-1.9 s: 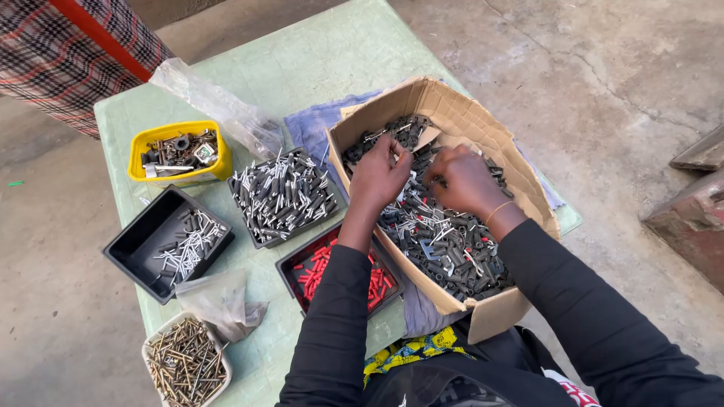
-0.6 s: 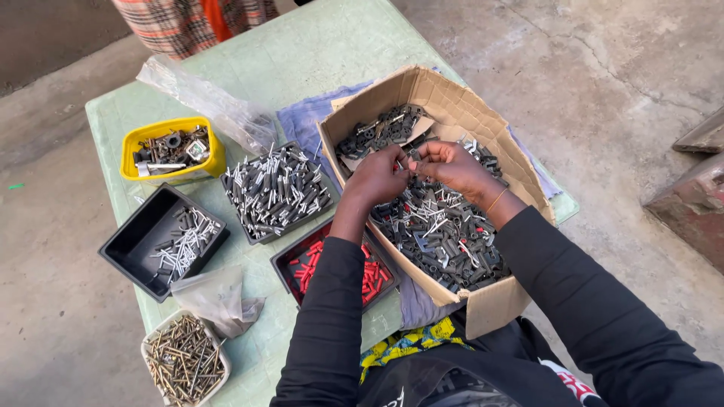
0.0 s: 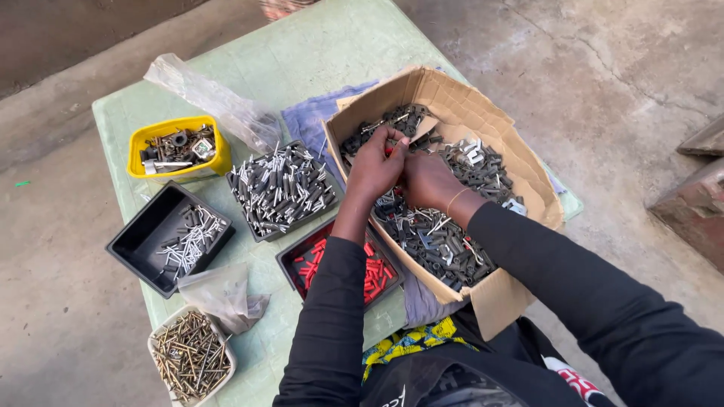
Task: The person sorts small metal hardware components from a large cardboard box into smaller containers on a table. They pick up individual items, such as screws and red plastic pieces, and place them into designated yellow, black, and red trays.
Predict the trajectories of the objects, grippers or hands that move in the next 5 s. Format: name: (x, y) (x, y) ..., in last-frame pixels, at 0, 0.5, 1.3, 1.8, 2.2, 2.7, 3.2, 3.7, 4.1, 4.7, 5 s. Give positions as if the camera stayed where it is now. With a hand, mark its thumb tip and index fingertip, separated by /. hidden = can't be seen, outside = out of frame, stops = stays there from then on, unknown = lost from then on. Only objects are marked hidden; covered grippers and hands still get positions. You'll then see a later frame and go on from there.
bunch of red plastic pieces: (389, 149) hidden hidden (407, 162) hidden hidden hidden hidden hidden hidden hidden
left hand: (406, 142)/(405, 139) (397, 130)/(394, 134) (384, 134)/(389, 143) (406, 143)/(413, 144) (393, 129)/(399, 133) (394, 126)/(399, 139) (401, 129)/(413, 153) (388, 140)/(397, 141) (391, 139)/(395, 139) (390, 137)/(391, 137) (390, 130)/(392, 139)
right hand: (400, 189)/(401, 177) (407, 166)/(409, 164) (433, 149)/(440, 142) (429, 140)/(425, 134) (437, 158)/(434, 142) (410, 199)/(418, 197) (410, 152)/(408, 138) (407, 200)/(403, 185) (407, 196)/(407, 190) (403, 195)/(402, 192) (414, 167)/(411, 163)

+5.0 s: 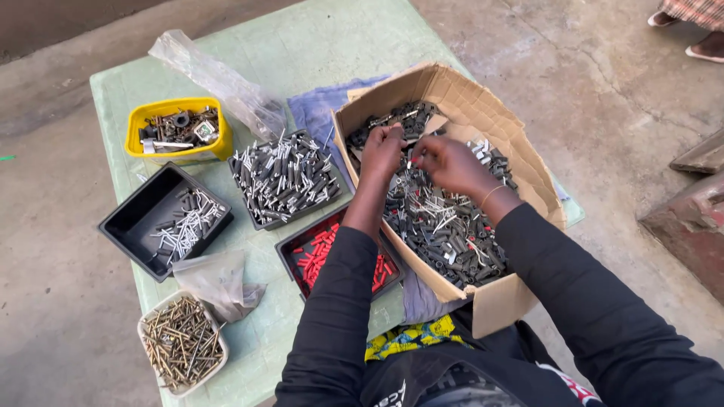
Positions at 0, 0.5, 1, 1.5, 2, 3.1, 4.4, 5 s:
left hand: (397, 125)/(398, 134) (399, 123)/(418, 152) (407, 124)/(419, 151) (388, 129)/(402, 128) (399, 132)/(407, 130) (402, 134)/(407, 133) (416, 148)/(415, 145) (404, 134)/(405, 155)
right hand: (420, 163)/(417, 159) (412, 154)/(412, 145) (423, 146)/(425, 132) (461, 153)/(453, 154) (467, 166)/(455, 162) (414, 182)/(410, 154) (443, 152)/(440, 151) (438, 172)/(433, 173)

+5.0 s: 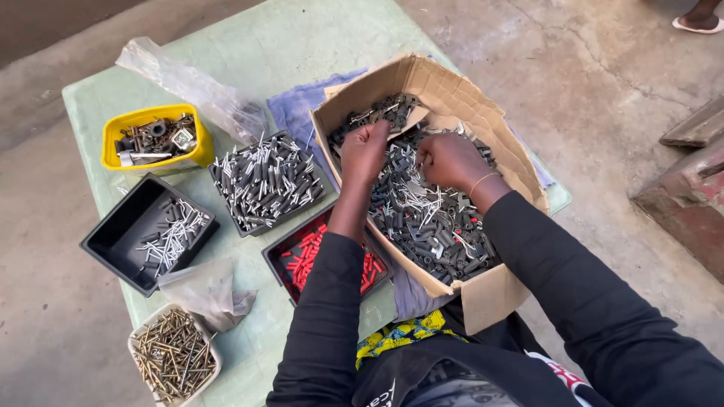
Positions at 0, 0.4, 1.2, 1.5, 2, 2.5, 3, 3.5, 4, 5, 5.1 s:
left hand: (387, 128)/(389, 150) (391, 134)/(386, 152) (371, 130)/(375, 119) (374, 123)/(384, 121) (377, 123)/(387, 123) (378, 124)/(387, 123) (378, 122)/(389, 125) (380, 120)/(390, 120) (378, 119)/(390, 122) (381, 117)/(401, 146) (378, 111)/(400, 144)
right hand: (425, 165)/(420, 166) (416, 176)/(417, 171) (410, 162)/(408, 144) (384, 211)/(381, 195) (382, 211)/(390, 201) (379, 204)/(380, 200) (373, 209)/(384, 196) (400, 203)/(388, 196) (397, 211)/(389, 201) (389, 130)/(393, 119) (405, 114)/(399, 105)

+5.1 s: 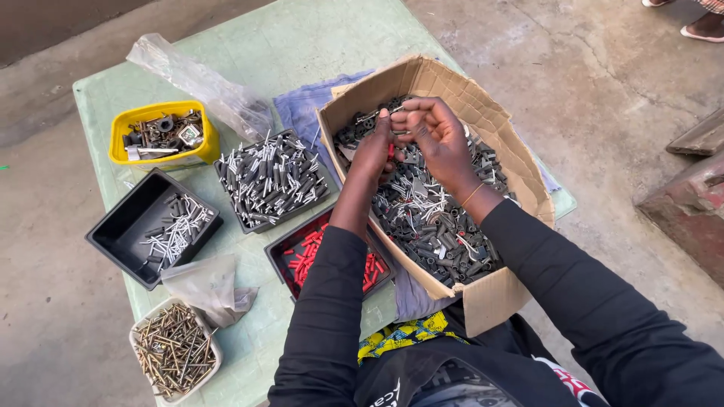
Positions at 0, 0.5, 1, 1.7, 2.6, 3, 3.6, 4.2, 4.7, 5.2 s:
bunch of red plastic pieces: (391, 150) hidden hidden hidden (399, 151) (390, 147) (383, 146) (385, 144) (330, 164) (265, 188)
bunch of black-sleeved metal pins: hidden hidden hidden (435, 132) (435, 138) (434, 142) (426, 135) (430, 138) (420, 133) (437, 139)
left hand: (383, 112)/(404, 145) (387, 116)/(396, 143) (385, 115)/(396, 142) (388, 114)/(398, 143) (424, 156)/(417, 151) (416, 150)/(412, 149) (401, 139)/(405, 140) (409, 138)/(407, 139) (408, 141)/(409, 141) (390, 123)/(389, 117)
right hand: (409, 114)/(404, 106) (398, 159)/(401, 152) (396, 178)/(403, 168) (429, 137)/(430, 131) (415, 142)/(422, 145) (420, 123)/(416, 138) (420, 140)/(420, 135) (424, 138)/(419, 131) (415, 132)/(410, 130) (426, 123)/(425, 126)

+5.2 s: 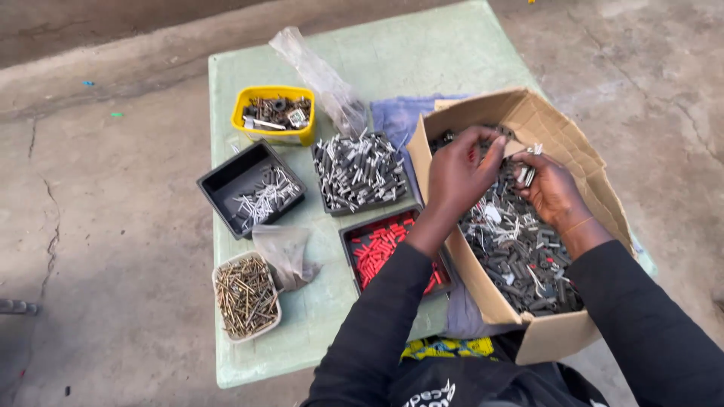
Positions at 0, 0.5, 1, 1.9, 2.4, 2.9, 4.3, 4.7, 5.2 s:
bunch of red plastic pieces: (365, 177) (298, 184) hidden hidden hidden hidden hidden hidden hidden
bunch of black-sleeved metal pins: (527, 171) (347, 145) hidden hidden hidden hidden hidden hidden hidden
left hand: (500, 143)/(499, 138) (289, 159)/(305, 164) (404, 238)/(406, 237) (335, 244)/(337, 233) (523, 180)/(534, 168) (482, 159)/(494, 152) (506, 170)/(503, 165) (481, 160)/(489, 149) (477, 160)/(490, 149)
right hand: (520, 154)/(518, 156) (353, 152)/(345, 140) (359, 172)/(341, 155) (516, 153)/(497, 125) (570, 256)/(559, 244) (544, 231)/(551, 225) (507, 171)/(506, 165) (499, 209)/(506, 201) (517, 187)/(521, 182)

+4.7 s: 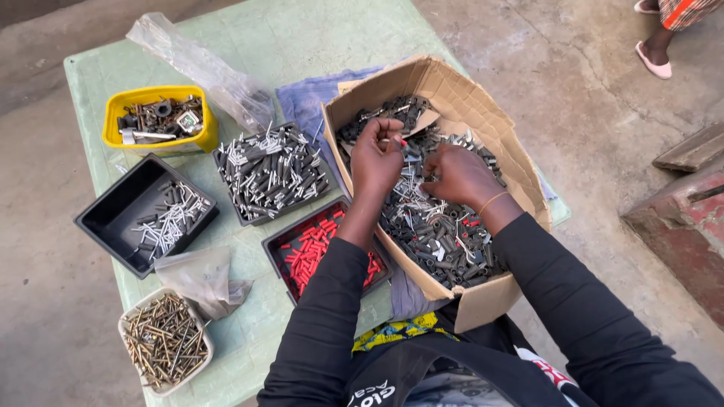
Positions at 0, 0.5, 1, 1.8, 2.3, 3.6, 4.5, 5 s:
left hand: (395, 139)/(400, 127) (390, 141)/(400, 127) (389, 146)/(402, 130) (395, 140)/(404, 134) (412, 161)/(413, 146) (399, 133)/(404, 153) (406, 137)/(408, 144) (395, 124)/(400, 147)
right hand: (422, 186)/(428, 175) (436, 159)/(439, 153) (429, 165)/(427, 155) (412, 183)/(409, 176) (416, 166)/(418, 151) (455, 162)/(448, 156) (413, 142)/(412, 134) (397, 197)/(404, 185)

